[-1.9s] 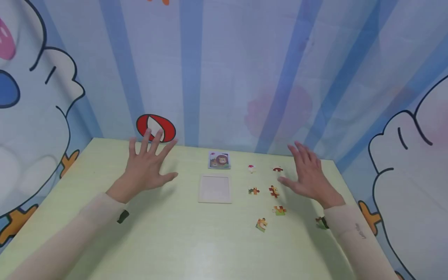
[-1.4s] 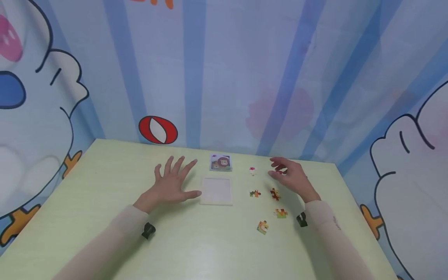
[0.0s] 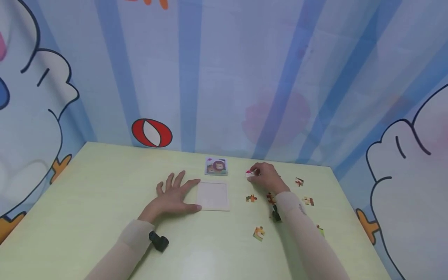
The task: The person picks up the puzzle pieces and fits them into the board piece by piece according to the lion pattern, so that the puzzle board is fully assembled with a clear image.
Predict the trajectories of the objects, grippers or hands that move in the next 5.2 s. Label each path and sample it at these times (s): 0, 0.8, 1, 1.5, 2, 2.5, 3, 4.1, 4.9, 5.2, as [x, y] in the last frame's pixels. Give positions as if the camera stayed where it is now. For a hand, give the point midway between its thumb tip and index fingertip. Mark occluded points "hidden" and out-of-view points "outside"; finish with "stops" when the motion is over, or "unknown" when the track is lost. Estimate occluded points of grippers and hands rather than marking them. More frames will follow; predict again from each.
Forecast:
white puzzle piece with pink spot: [249, 173] [246, 172] [240, 173] [228, 177] [217, 183] [208, 186] [205, 187] stops
right hand: [246, 172] [245, 169] [239, 169] [228, 171] [217, 176] [210, 179] [207, 181] [206, 180] [236, 164] [253, 160]

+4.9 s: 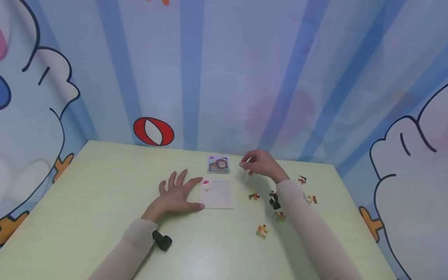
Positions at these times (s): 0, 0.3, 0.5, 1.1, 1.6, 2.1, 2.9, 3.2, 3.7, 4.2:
white puzzle piece with red-brown mane: [277, 173] [277, 173] [277, 173] [277, 173] [277, 174] [277, 173] [261, 162] [253, 157] [242, 157] [228, 164]
right hand: [239, 162] [255, 158] [266, 159] [275, 164] [273, 170] [274, 170] [260, 159] [254, 155] [243, 155] [232, 162]

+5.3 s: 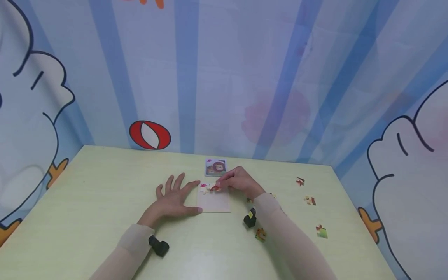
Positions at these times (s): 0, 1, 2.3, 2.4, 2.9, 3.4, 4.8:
right hand: [217, 180] [217, 183] [229, 165] [233, 163] [250, 160] [268, 163] [293, 177]

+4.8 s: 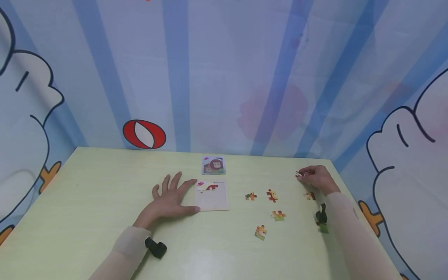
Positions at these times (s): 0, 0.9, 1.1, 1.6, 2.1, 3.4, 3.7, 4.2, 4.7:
brown, white and dark green corner puzzle piece: [299, 175] [294, 170] [290, 167] [277, 163] [263, 167] [227, 184] [223, 186] stops
right hand: [292, 172] [288, 166] [285, 162] [273, 158] [259, 162] [226, 178] [223, 180] [220, 180] [219, 181]

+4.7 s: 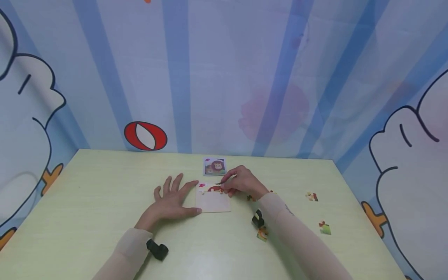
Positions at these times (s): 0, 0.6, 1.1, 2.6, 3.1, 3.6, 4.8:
orange and green puzzle piece: [251, 198] [251, 198] [251, 198] [252, 197] [251, 196] [251, 194] [233, 186]
right hand: [220, 182] [222, 182] [223, 180] [250, 190] [250, 192] [250, 190] [233, 180]

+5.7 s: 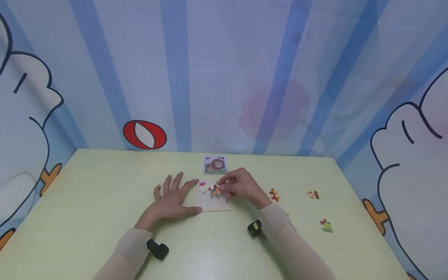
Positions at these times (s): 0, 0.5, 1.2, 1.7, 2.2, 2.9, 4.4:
orange and green puzzle piece: [216, 191] [208, 194] [205, 196] stops
right hand: [219, 183] [211, 186] [207, 187] [208, 187] [208, 189] [207, 187] [245, 178]

